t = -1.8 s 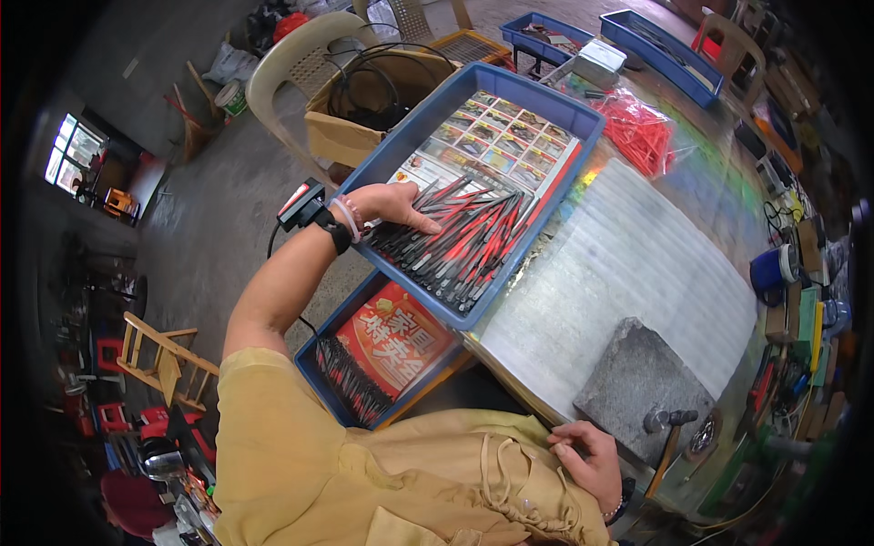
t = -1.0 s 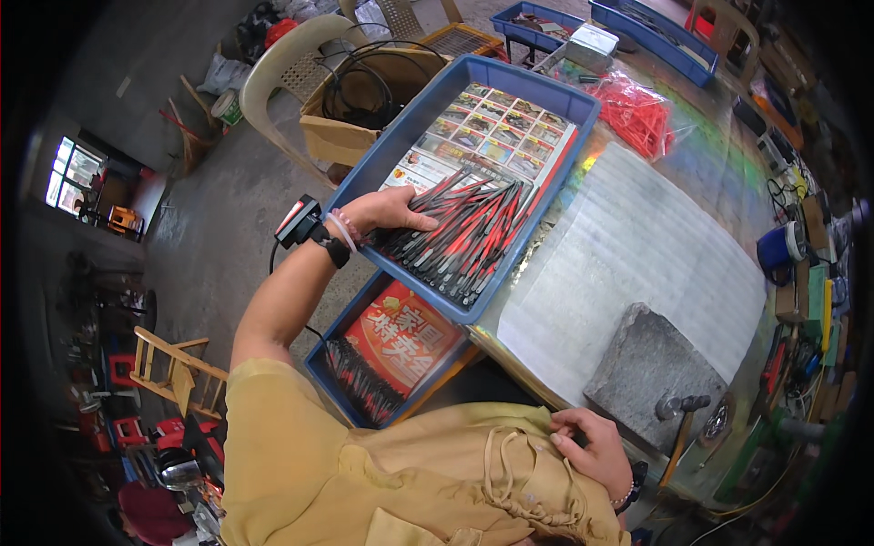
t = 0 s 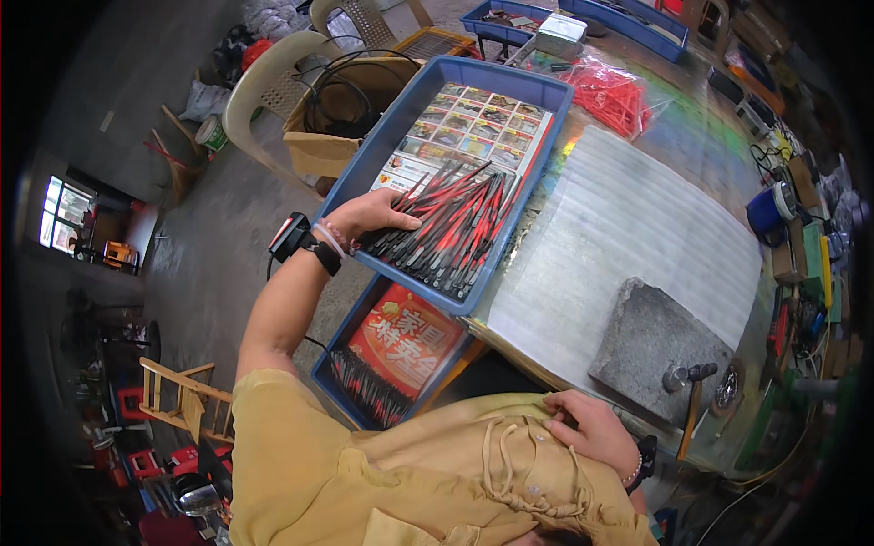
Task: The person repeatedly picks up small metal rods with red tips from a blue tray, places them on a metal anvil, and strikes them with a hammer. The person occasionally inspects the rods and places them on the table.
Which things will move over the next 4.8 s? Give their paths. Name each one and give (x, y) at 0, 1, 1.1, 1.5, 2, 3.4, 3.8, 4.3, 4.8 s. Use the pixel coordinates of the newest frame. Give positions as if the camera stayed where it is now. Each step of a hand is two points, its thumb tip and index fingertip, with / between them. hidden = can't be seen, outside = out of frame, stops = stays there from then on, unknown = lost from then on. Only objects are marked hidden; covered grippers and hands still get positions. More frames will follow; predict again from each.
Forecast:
large bunch of red-and-black rods: (399, 222) (386, 205) (386, 200) (377, 170) (481, 115) (696, 249) stops
left hand: (419, 227)/(415, 218) (405, 213)/(408, 202) (403, 209)/(407, 198) (399, 178)/(400, 168) (505, 132)/(498, 118) (586, 119)/(584, 118) (379, 165)/(375, 162) (449, 184)/(440, 176) (456, 179)/(449, 165)
right hand: (548, 425)/(551, 404) (547, 424)/(550, 405) (547, 425)/(550, 406) (549, 429)/(553, 409) (554, 432)/(556, 410) (572, 443)/(572, 422) (547, 433)/(548, 420) (545, 420)/(548, 409) (540, 413)/(544, 403)

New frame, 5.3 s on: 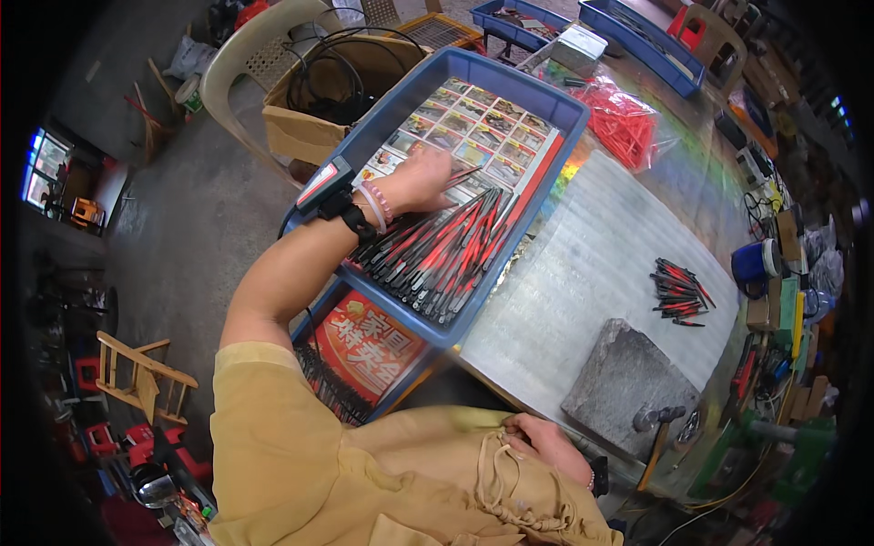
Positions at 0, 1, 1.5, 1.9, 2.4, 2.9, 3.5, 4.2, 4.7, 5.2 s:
small bunch of red-and-black rods: (444, 180) (396, 137) (380, 174) (397, 170) (433, 153) (373, 184) (363, 174) (688, 272) stops
left hand: (442, 194)/(442, 166) (407, 137)/(407, 120) (395, 192)/(385, 177) (411, 182)/(399, 176) (444, 171)/(435, 165) (379, 201)/(372, 190) (370, 177)/(358, 169) (692, 267)/(690, 260) (680, 280)/(681, 265) (692, 283)/(684, 274)
right hand: (508, 439)/(510, 425) (506, 442)/(509, 428) (505, 441)/(508, 425) (504, 442)/(505, 426) (510, 442)/(513, 427) (502, 437)/(506, 423) (504, 446)/(509, 430) (542, 471)/(541, 452) (614, 502)/(613, 490) (644, 464)/(652, 455)

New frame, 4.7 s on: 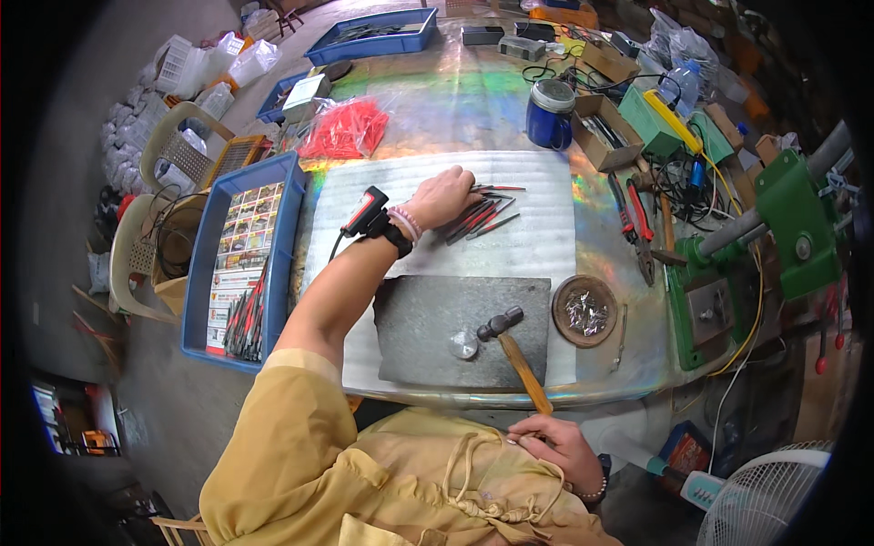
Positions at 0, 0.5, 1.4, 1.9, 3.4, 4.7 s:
ball-peen hammer with wooden handle: (512, 348) (511, 348) (547, 342) (496, 396) (608, 293) (627, 301)
red-and-black metal rod: hidden hidden (457, 356) (453, 408) (418, 337) (389, 328)
left hand: (474, 197)/(467, 185) (474, 192)/(470, 189) (447, 376)/(463, 357) (445, 419)/(459, 400) (424, 352)/(426, 338) (404, 352)/(410, 343)
right hand: (521, 442)/(515, 429) (517, 387)/(516, 374) (529, 358)/(526, 342) (465, 406)/(469, 403) (601, 297)/(612, 297) (603, 303)/(607, 290)

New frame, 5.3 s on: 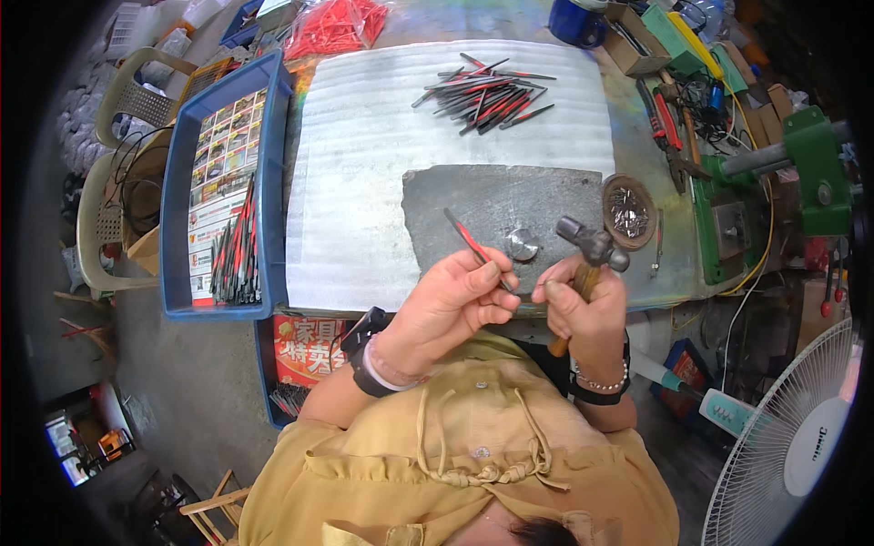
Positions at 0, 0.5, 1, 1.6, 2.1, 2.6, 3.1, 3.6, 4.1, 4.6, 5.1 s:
ball-peen hammer with wooden handle: (584, 270) (556, 287) (575, 261) (545, 239) (559, 244) (556, 243) (552, 274) (588, 280) (568, 299) (565, 309) (602, 291)
red-and-black metal rod: (481, 253) (475, 265) (439, 266) (434, 222) (450, 228) (450, 228) (496, 274) (490, 248) (499, 253) (497, 252) (468, 234)
small round steel anvil: (522, 244) (522, 244) (522, 244) (487, 242) (487, 247) (487, 247) hidden hidden hidden hidden hidden
left hand: (485, 261)/(500, 262) (473, 266)/(492, 268) (439, 266)/(455, 267) (463, 241)/(467, 237) (475, 241)/(478, 243) (474, 240)/(477, 242) (479, 269)/(496, 255) (482, 262)/(499, 250) (484, 262)/(499, 250) (482, 265)/(501, 251) (494, 259)/(496, 256)
right hand: (549, 282)/(549, 284) (512, 294)/(519, 288) (525, 286)/(550, 247) (531, 250)/(530, 219) (537, 258)/(532, 244) (538, 259)/(533, 248) (509, 292)/(518, 264) (583, 326)/(581, 262) (572, 344)/(574, 275) (582, 359)/(583, 293) (577, 329)/(583, 281)

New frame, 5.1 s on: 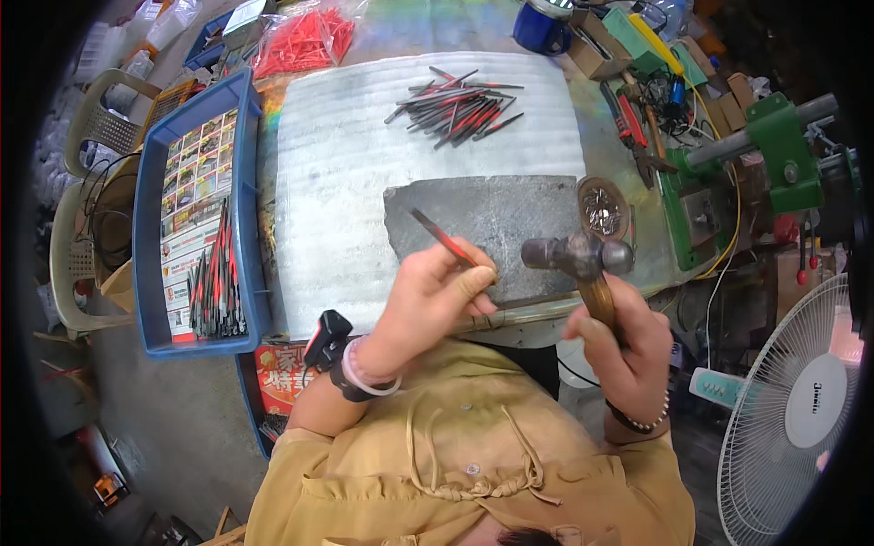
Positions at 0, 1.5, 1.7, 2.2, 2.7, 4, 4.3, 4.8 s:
ball-peen hammer with wooden handle: (594, 289) (483, 241) (490, 238) (506, 238) (518, 235) (509, 236) (542, 231) (532, 240)
red-and-black metal rod: (455, 247) (366, 244) (377, 237) (336, 240) (364, 258) (432, 240) stops
left hand: (484, 269)/(484, 266) (392, 267)/(393, 252) (402, 268)/(392, 243) (366, 266)/(351, 240) (383, 282)/(365, 254) (437, 268)/(411, 225) (407, 151)/(402, 132) (397, 109)/(403, 102)
right hand: (575, 328)/(575, 282) (473, 279)/(485, 235) (477, 277)/(490, 240) (489, 275)/(498, 248) (498, 267)/(504, 248) (495, 274)/(510, 239) (521, 262)/(523, 247) (513, 272)/(517, 253)

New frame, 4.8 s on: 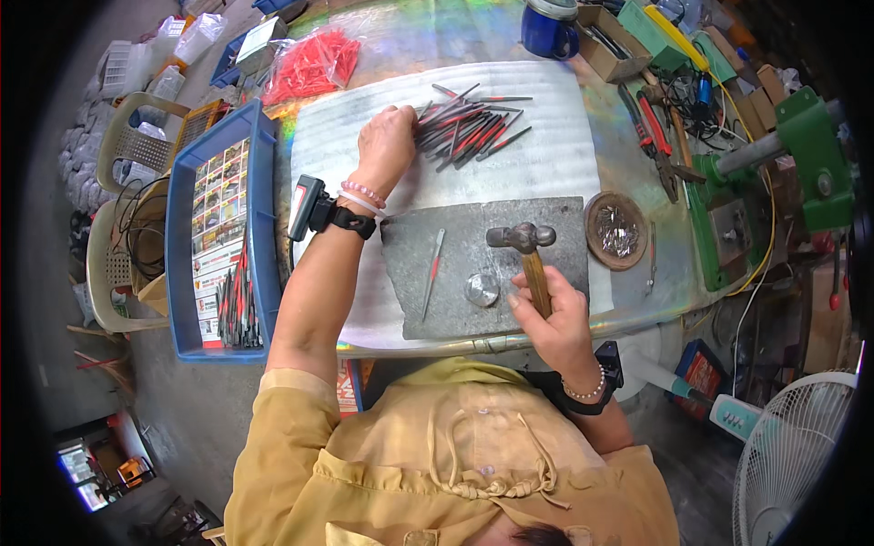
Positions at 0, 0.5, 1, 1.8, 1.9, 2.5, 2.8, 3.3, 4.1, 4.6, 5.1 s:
ball-peen hammer with wooden handle: (533, 266) (492, 267) (448, 301) (615, 238) (627, 232) (627, 206) (645, 208) (642, 249) (497, 315) (497, 310) (551, 271)
red-and-black metal rod: (417, 120) (410, 116) (377, 265) (349, 284) (348, 286) (327, 323) (349, 334) (392, 301) (402, 313) (404, 314) (412, 295)
left hand: (404, 129)/(411, 121) (400, 133)/(395, 126) (387, 279)/(393, 277) (363, 301)/(369, 298) (355, 303)/(364, 298) (306, 336)/(306, 323) (352, 341)/(353, 326) (401, 309)/(400, 296) (412, 332)/(430, 325) (427, 340)/(437, 331) (433, 307)/(444, 303)
right hand: (511, 300)/(517, 279) (481, 305)/(501, 266) (457, 328)/(456, 289) (588, 267)/(588, 253) (615, 250)/(616, 242) (625, 226)/(630, 227) (635, 224)/(636, 229) (608, 274)/(610, 271) (463, 364)/(463, 349) (468, 359)/(469, 346) (530, 291)/(524, 282)

